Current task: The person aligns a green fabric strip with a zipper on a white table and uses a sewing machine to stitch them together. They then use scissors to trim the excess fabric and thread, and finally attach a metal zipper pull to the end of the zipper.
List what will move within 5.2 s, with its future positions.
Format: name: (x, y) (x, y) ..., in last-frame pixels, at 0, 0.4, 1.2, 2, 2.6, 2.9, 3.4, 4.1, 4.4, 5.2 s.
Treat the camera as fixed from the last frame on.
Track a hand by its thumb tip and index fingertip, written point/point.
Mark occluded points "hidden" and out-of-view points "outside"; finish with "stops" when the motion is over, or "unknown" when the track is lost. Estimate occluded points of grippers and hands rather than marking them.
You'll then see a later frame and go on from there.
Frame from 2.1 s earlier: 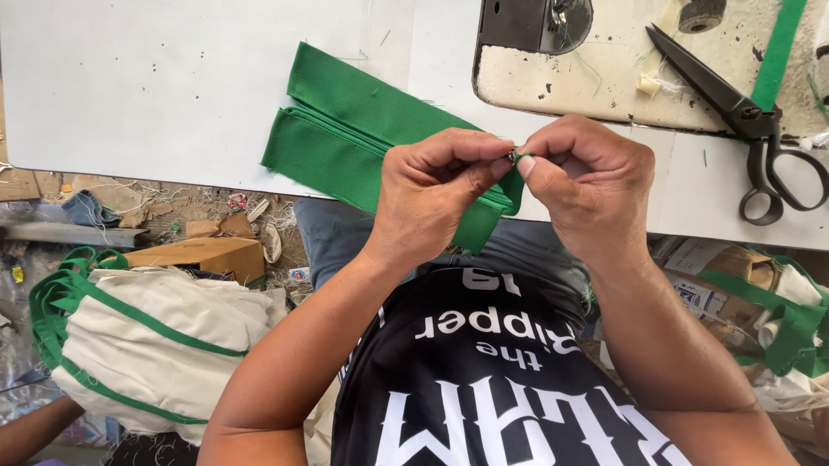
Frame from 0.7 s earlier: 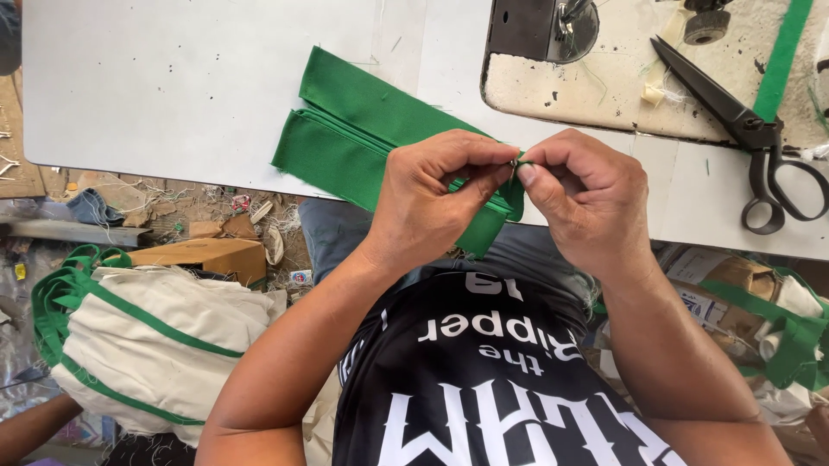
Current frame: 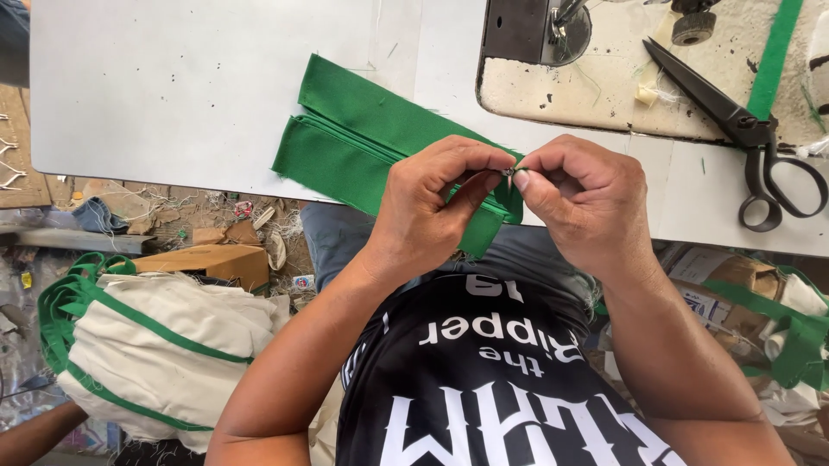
left hand: (496, 173)/(512, 165) (506, 184)/(515, 164) (498, 170)/(517, 166) (492, 160)/(502, 154) (486, 160)/(500, 160) (490, 170)/(501, 169) (484, 166)/(494, 162) (488, 167)/(502, 170) (485, 163)/(496, 164) (492, 165)/(494, 167)

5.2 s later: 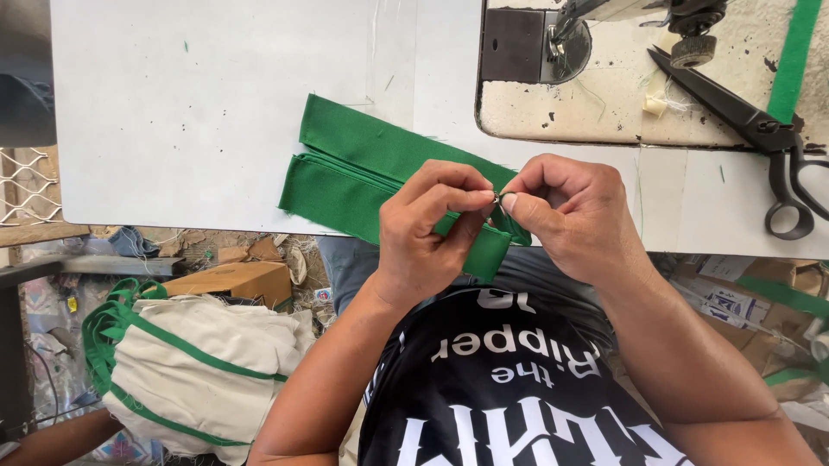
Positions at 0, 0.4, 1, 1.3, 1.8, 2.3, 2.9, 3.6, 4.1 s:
small metal zipper slider: (497, 198) (500, 196) (495, 185) (493, 183) (495, 187) (490, 182) (490, 182) (489, 175) (490, 175)
left hand: (492, 197)/(493, 201) (499, 199)/(498, 208) (490, 187)/(488, 194) (490, 183)/(491, 192) (489, 186)/(490, 193) (486, 182)/(486, 188) (488, 182)/(486, 186) (485, 179)/(484, 181) (485, 176)/(486, 175)
right hand: (514, 200)/(513, 214) (520, 198)/(517, 210) (505, 197)/(500, 199) (508, 199)/(501, 199) (513, 191)/(504, 197) (508, 191)/(502, 190) (503, 190)/(505, 195) (498, 178)/(497, 185) (496, 178)/(494, 181)

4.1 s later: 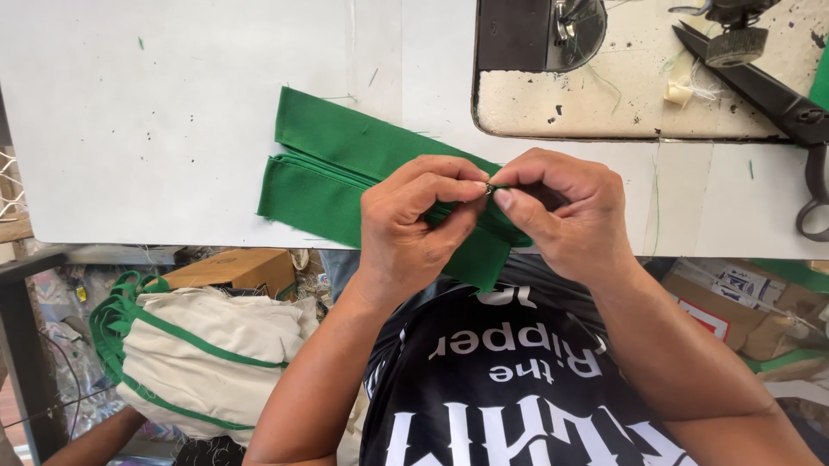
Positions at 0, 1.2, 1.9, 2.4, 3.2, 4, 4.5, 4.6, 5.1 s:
green fabric panel with zipper: (382, 186) (383, 183) (336, 146) (342, 146) (339, 142) (347, 140) (347, 140) (353, 141) (366, 150)
small metal zipper slider: (490, 188) (509, 191) (588, 173) (597, 194) (611, 212) (605, 291) (617, 280) (625, 273) (619, 238)
left hand: (484, 188)/(484, 190) (492, 197)/(499, 193) (502, 215)/(538, 163) (552, 284)/(537, 214) (561, 264)/(544, 212) (590, 298)/(597, 291) (540, 233)/(547, 203) (515, 221)/(516, 193) (541, 206)/(543, 218)
right hand: (497, 187)/(494, 189) (512, 203)/(506, 176) (587, 171)/(601, 174) (608, 193)/(593, 181) (620, 212)/(608, 179) (601, 298)/(604, 280) (623, 298)/(621, 288) (631, 287)/(628, 277) (624, 246)/(621, 238)

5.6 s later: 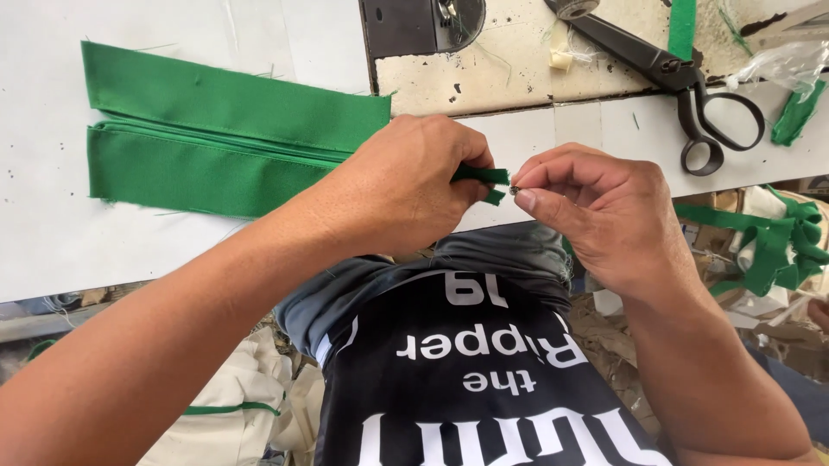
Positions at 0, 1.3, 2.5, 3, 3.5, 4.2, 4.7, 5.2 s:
green fabric panel with zipper: (253, 144) (243, 145) (267, 148) (280, 155) (265, 154) (254, 151) (233, 151) (233, 149)
small metal zipper slider: (514, 189) (511, 172) (518, 183) (538, 156) (520, 165) (496, 165) (488, 175) (492, 178)
left hand: (479, 186)/(478, 197) (491, 167)/(489, 177) (503, 177)/(498, 196) (526, 155)/(525, 176) (500, 161)/(494, 176) (479, 166)/(460, 183) (456, 175)/(462, 194) (471, 176)/(467, 199)
right hand: (518, 194)/(520, 191) (515, 174)/(517, 173) (523, 183)/(523, 187) (547, 164)/(551, 146) (529, 173)/(535, 158) (504, 170)/(507, 160) (494, 182)/(496, 171) (499, 183)/(499, 173)

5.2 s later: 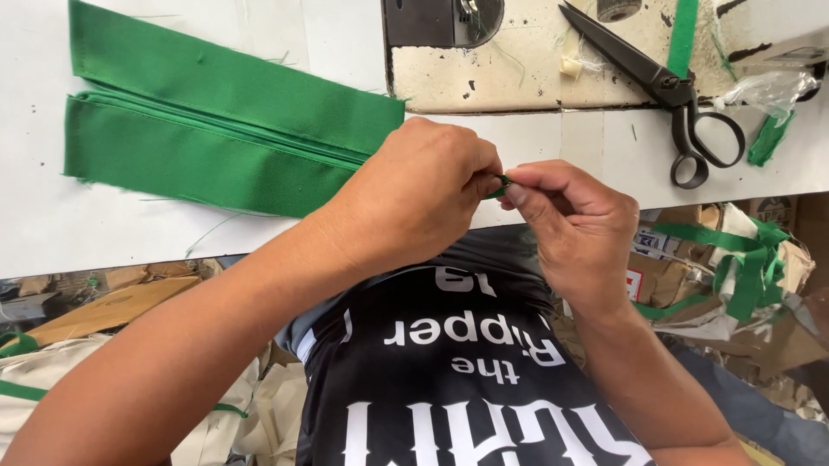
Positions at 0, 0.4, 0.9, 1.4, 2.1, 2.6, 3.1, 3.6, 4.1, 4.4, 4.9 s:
green fabric panel with zipper: (249, 129) (253, 129) (251, 131) (252, 131) (261, 121) (279, 89) (334, 70) (351, 76) (346, 80) (350, 82) (340, 73)
small metal zipper slider: (504, 180) (504, 182) (503, 186) (506, 181) (502, 193) (493, 213) (485, 215) (466, 211) hidden hidden hidden
left hand: (484, 177)/(477, 199) (479, 176)/(479, 195) (481, 185)/(479, 199) (493, 181)/(484, 184) (492, 232)/(474, 178) (476, 216)/(478, 188) (464, 225)/(475, 197) (456, 235)/(456, 221) (454, 207)/(457, 228) (462, 202)/(460, 228) (454, 210)/(459, 229)
right hand: (511, 185)/(511, 175) (509, 188)/(510, 178) (509, 191)/(509, 184) (510, 188)/(506, 169) (510, 191)/(509, 174) (502, 210)/(500, 206) (494, 208)/(498, 207) (479, 196)/(487, 206) (484, 204)/(498, 209) (511, 234)/(478, 215) (504, 266)/(485, 224)

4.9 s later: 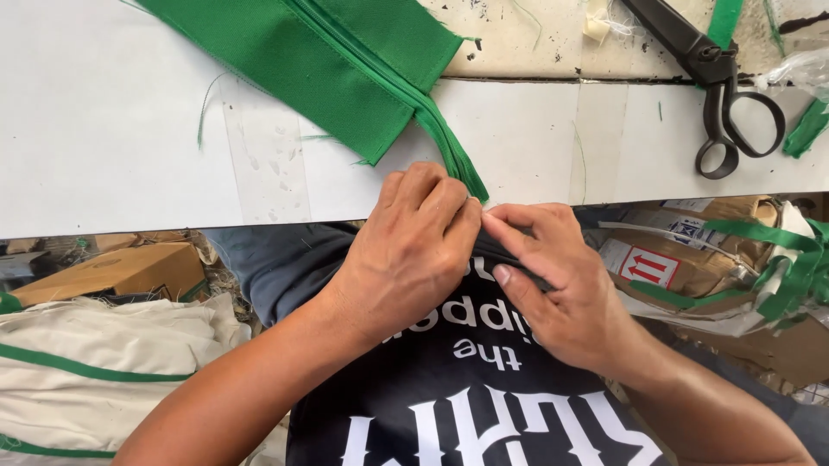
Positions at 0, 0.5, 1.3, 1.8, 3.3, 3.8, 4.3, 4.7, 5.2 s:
green fabric panel with zipper: (324, 31) (320, 25) (308, 5) (307, 0) outside outside outside outside outside
small metal zipper slider: hidden (486, 210) hidden hidden (516, 186) (513, 184) (515, 189) (502, 205) (475, 211)
left hand: (450, 201)/(455, 222) (473, 195)/(462, 215) (486, 185)/(465, 211) (492, 182)/(463, 219) (515, 180)/(506, 187) (507, 178)/(496, 198) (516, 188)/(503, 194) (493, 205)/(496, 207) (475, 220)/(482, 209)
right hand: (502, 265)/(484, 217) (497, 195)/(501, 205) (493, 192)/(507, 209) (490, 232)/(497, 217) (526, 233)/(518, 216) (499, 215)/(501, 198) (542, 199)/(542, 178) (497, 210)/(488, 221) (475, 216)/(477, 228)

